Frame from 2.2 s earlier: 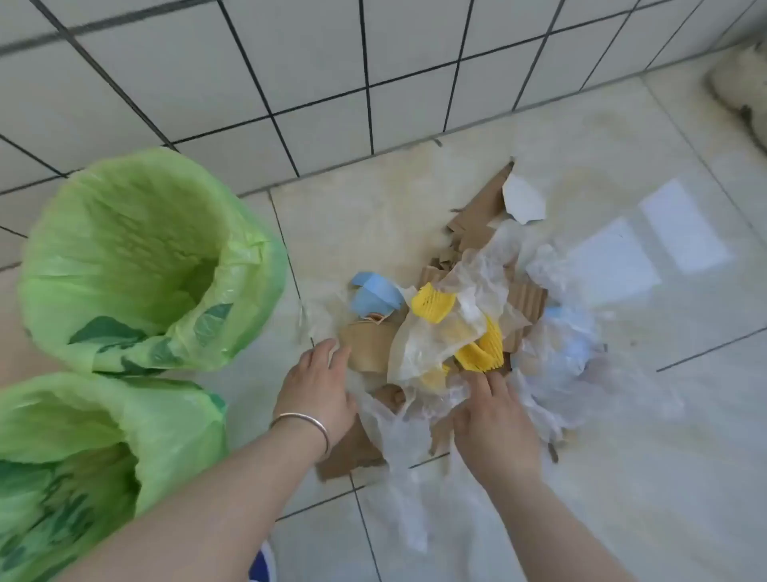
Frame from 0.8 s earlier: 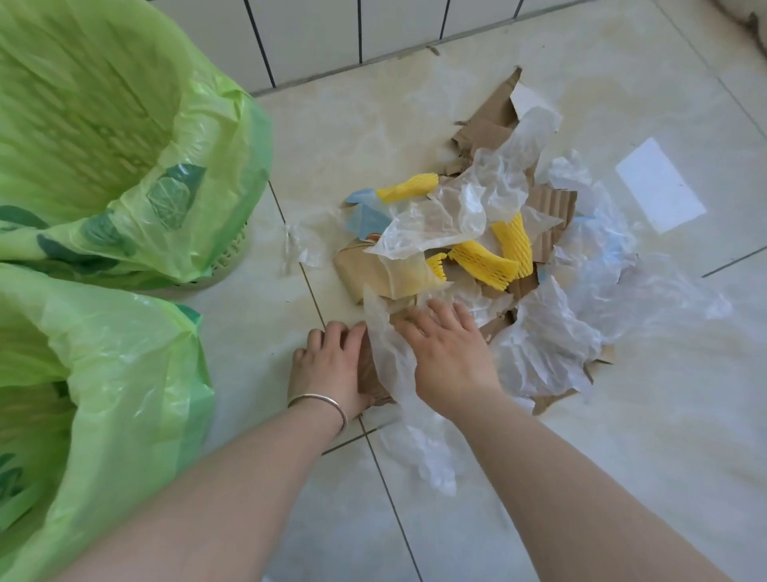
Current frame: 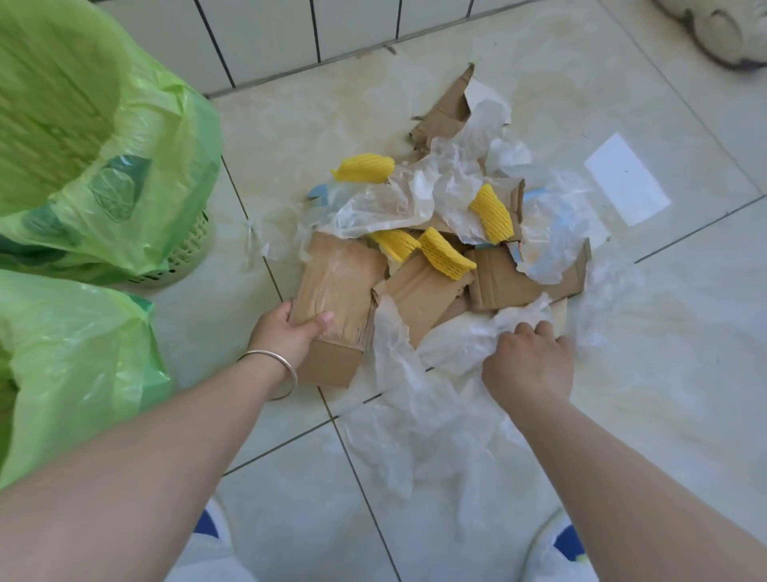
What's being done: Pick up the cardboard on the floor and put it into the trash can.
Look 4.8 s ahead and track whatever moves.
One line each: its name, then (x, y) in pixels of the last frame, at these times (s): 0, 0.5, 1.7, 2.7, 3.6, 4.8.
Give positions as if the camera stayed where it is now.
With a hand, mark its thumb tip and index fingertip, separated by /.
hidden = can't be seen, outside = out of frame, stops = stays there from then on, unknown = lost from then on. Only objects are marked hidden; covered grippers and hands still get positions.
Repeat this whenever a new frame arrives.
taped brown cardboard piece: (336, 306) (350, 290) (413, 235) (301, 222) (299, 223) (275, 242)
folded brown cardboard piece: (422, 294) (435, 286) (459, 276) (416, 259) (362, 175) (358, 197)
light blue paper scrap: (319, 194) (319, 194) (319, 194) (319, 194) (319, 194) (280, 197)
crumpled clear plastic wrap: (491, 334) (513, 323) stops
left hand: (333, 310)/(323, 304) (347, 285)/(325, 287) (403, 238)/(399, 236) (292, 222)/(296, 222) (289, 230)/(289, 228) (257, 235)/(248, 237)
right hand: (500, 346)/(501, 345) (433, 294)/(448, 301) (447, 271)/(448, 268) (417, 257)/(394, 262) (352, 189)/(359, 197) (359, 212)/(362, 217)

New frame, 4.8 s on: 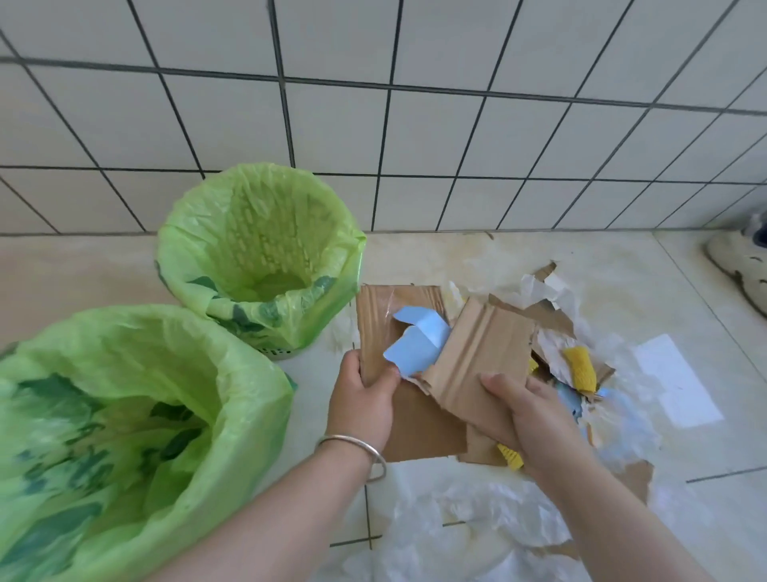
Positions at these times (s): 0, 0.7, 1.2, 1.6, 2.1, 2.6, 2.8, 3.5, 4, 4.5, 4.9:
taped brown cardboard piece: (405, 372) (355, 295) (299, 202) (274, 200) (296, 236) (290, 233) (290, 233) (290, 233) (290, 233) hidden hidden
folded brown cardboard piece: (482, 366) (424, 320) (331, 209) (287, 177) (274, 283) (278, 281) (278, 281) (278, 281) hidden hidden hidden
light blue paper scrap: (416, 341) (383, 299) (328, 218) (285, 207) (303, 272) hidden hidden hidden hidden hidden hidden
flat beige paper piece: (604, 519) (604, 519) (604, 519) (604, 519) (604, 519) (604, 519) (604, 519) (604, 519) (589, 506) (576, 494) (583, 501)
yellow foam net sleeve: (512, 455) (512, 455) (512, 455) (512, 455) (512, 455) (512, 455) (512, 455) (512, 455) (512, 455) (514, 433) (511, 430)
crumpled clear plastic wrap: (564, 505) (564, 505) (564, 505) (564, 505) (564, 505) (564, 505) (564, 505) (564, 505) (564, 505) (528, 515) (478, 462)
left hand: (393, 362)/(389, 363) (366, 326)/(341, 328) (288, 198)/(261, 237) (203, 185)/(224, 175) (263, 263)/(263, 254) (276, 238)/(282, 241) (377, 218)/(386, 221) (632, 451)/(632, 436) (520, 449)/(524, 446) (497, 473)/(520, 464) (526, 496)/(530, 487)
right hand: (474, 373)/(472, 375) (419, 338)/(423, 322) (327, 225)/(341, 219) (289, 182)/(312, 176) (297, 272)/(301, 273) (298, 239)/(291, 241) (396, 230)/(377, 229) outside/(741, 469) (624, 514)/(602, 496) (621, 525)/(609, 515) (612, 535)/(617, 535)

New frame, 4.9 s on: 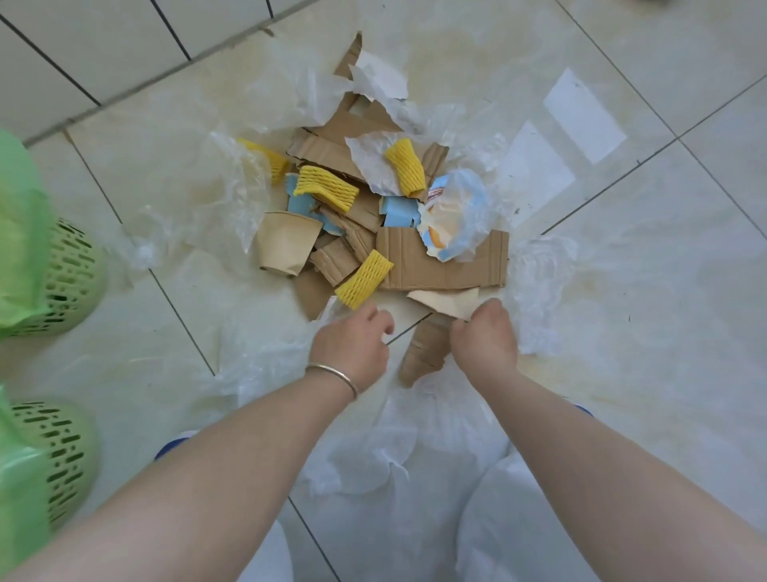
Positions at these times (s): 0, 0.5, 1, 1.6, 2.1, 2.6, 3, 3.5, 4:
small brown cardboard scrap: (425, 349) (400, 317) (397, 276) (425, 242) (388, 225) (346, 229) (351, 234) (306, 206) (293, 210)
long brown cardboard panel: (441, 260) (441, 260) (441, 260) (459, 244) (403, 246) (370, 252) (372, 255) (341, 230) (284, 211)
flat beige paper piece: (446, 302) (446, 302) (448, 298) (464, 278) (413, 289) (368, 299) (371, 296) (335, 278) (328, 280)
blue printed carton piece: (453, 216) (453, 216) (453, 216) (453, 216) (453, 216) (453, 216) (471, 208) (427, 197) (383, 214)
left hand: (378, 333)/(386, 320) (399, 327)/(396, 333) (399, 268)/(389, 284) (428, 243)/(427, 252) (391, 226)/(397, 235) (358, 233)/(353, 234) (361, 238)/(355, 235) (322, 211)/(316, 206) (307, 213)/(297, 201)
right hand: (472, 321)/(480, 317) (428, 330)/(424, 331) (474, 276)/(461, 305) (484, 248)/(479, 259) (420, 258)/(417, 266) (449, 227)/(451, 241) (449, 217)/(444, 232) (416, 212)/(412, 211) (379, 248)/(381, 269)

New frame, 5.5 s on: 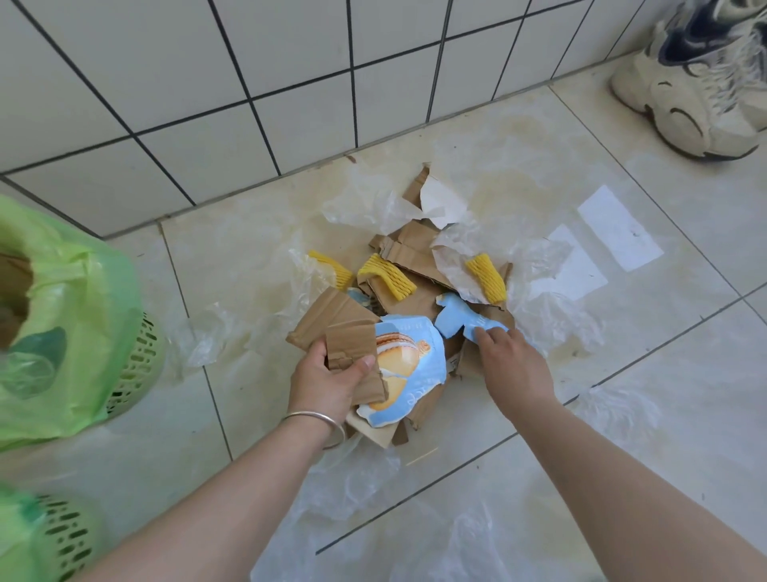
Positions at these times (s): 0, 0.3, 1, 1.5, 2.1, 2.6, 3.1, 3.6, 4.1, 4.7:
small brown cardboard scrap: (354, 356) (342, 343) (106, 228) outside hidden hidden hidden hidden hidden hidden
long brown cardboard panel: (330, 322) (317, 308) (69, 199) outside outside outside outside outside hidden hidden
flat beige paper piece: (374, 430) (359, 419) hidden hidden hidden hidden hidden hidden hidden hidden
blue printed carton piece: (404, 366) (393, 354) (158, 369) outside (3, 280) outside outside outside hidden hidden
blue and white card piece: (465, 318) (496, 306) (232, 288) outside (22, 330) (5, 356) (5, 356) (5, 356) hidden hidden
flattened paper cup: hidden (468, 393) (468, 393) (468, 393) (468, 393) (468, 393) (468, 393) (468, 393) (486, 356) (471, 360)
left hand: (371, 355)/(358, 336) (360, 343)/(346, 324) (131, 229)/(110, 214) outside outside (0, 337)/outside (190, 263)/(196, 232) (315, 381)/(315, 360) (385, 386)/(345, 328) (358, 359)/(333, 322)
right hand: (494, 348)/(476, 318) (513, 297)/(507, 306) (213, 265)/(257, 198) outside (47, 322)/(75, 307) (12, 302)/(38, 302) (189, 280)/(207, 296) (471, 368)/(461, 388) (454, 403)/(466, 356) (483, 376)/(471, 331)

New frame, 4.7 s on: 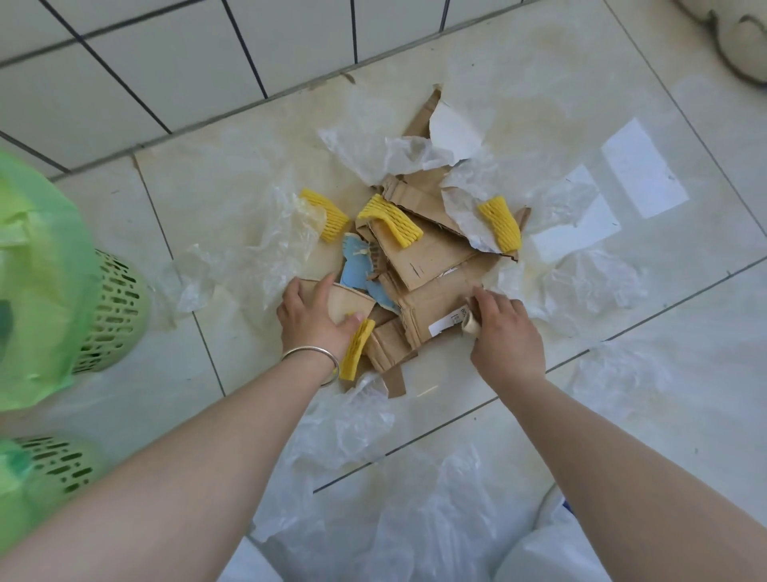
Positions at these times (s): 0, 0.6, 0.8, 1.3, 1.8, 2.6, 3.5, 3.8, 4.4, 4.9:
flattened paper cup: (339, 305) (307, 292) (322, 272) (396, 298) (407, 287) (430, 294) (380, 348) (377, 334) (390, 314) (416, 316)
flattened paper cup: (476, 316) (539, 274) (487, 310) (462, 322) (481, 305) (518, 310) (445, 380) (456, 355) (495, 297) (469, 284)
cardboard piece with white label: (441, 302) (441, 302) (441, 302) (441, 302) (441, 302) (499, 253) (395, 332) (387, 325) (402, 343) (425, 340)
corrugated cardboard strip: hidden hidden hidden hidden hidden hidden (463, 298) (464, 288) (476, 261) (452, 256)
left hand: (355, 310)/(328, 270) (313, 266)/(300, 269) (306, 248)/(305, 247) (383, 274)/(388, 274) (392, 266)/(396, 259) (412, 274)/(415, 266) (386, 314)/(372, 306) (381, 302)/(373, 300) (379, 274)/(384, 275) (407, 274)/(410, 278)
right hand: (487, 330)/(478, 283) (533, 253)/(543, 242) (484, 290)/(481, 287) (462, 301)/(465, 302) (479, 286)/(485, 285) (520, 293)/(520, 282) (441, 350)/(444, 351) (457, 322)/(457, 324) (504, 267)/(498, 271) (457, 272)/(456, 277)

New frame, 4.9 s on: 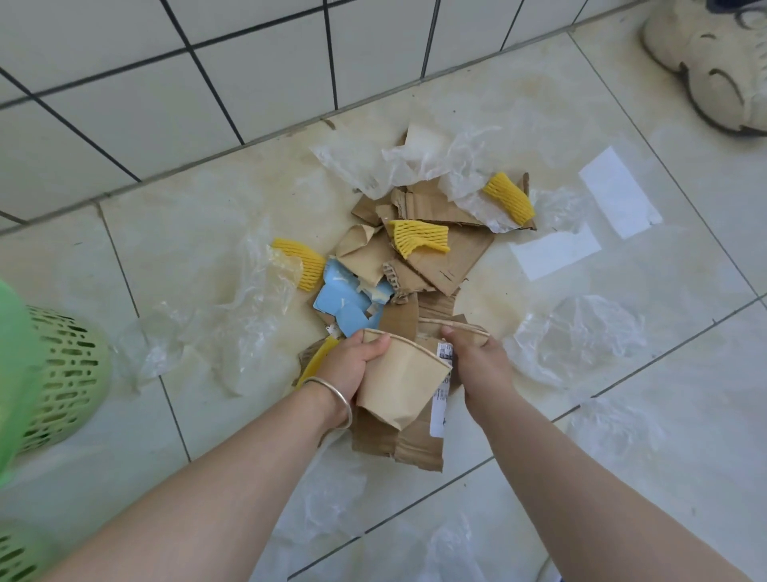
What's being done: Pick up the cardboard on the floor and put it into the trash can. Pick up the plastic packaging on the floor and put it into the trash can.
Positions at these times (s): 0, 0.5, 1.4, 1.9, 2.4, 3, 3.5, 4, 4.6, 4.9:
flattened paper cup: (400, 379) (400, 386) outside outside outside outside outside stops
flattened paper cup: (455, 340) (472, 357) outside outside outside hidden hidden hidden hidden hidden
cardboard piece with white label: (410, 414) (405, 440) outside outside outside outside stops
corrugated cardboard strip: (437, 312) (448, 297) hidden outside outside outside outside stops
yellow foam net sleeve: (316, 361) (316, 361) (316, 361) (316, 361) (316, 361) (316, 361) (316, 361) (316, 361) (325, 361) (332, 376)
left hand: (391, 334)/(394, 338) (393, 333)/(390, 344) outside outside outside outside outside (247, 395)/(258, 373) (310, 366)/(303, 329) (331, 390)/(298, 344)
right hand: (443, 328)/(441, 332) (457, 333)/(461, 328) outside outside outside outside outside (258, 356)/(236, 359) (365, 348)/(361, 320) (370, 363)/(372, 326)

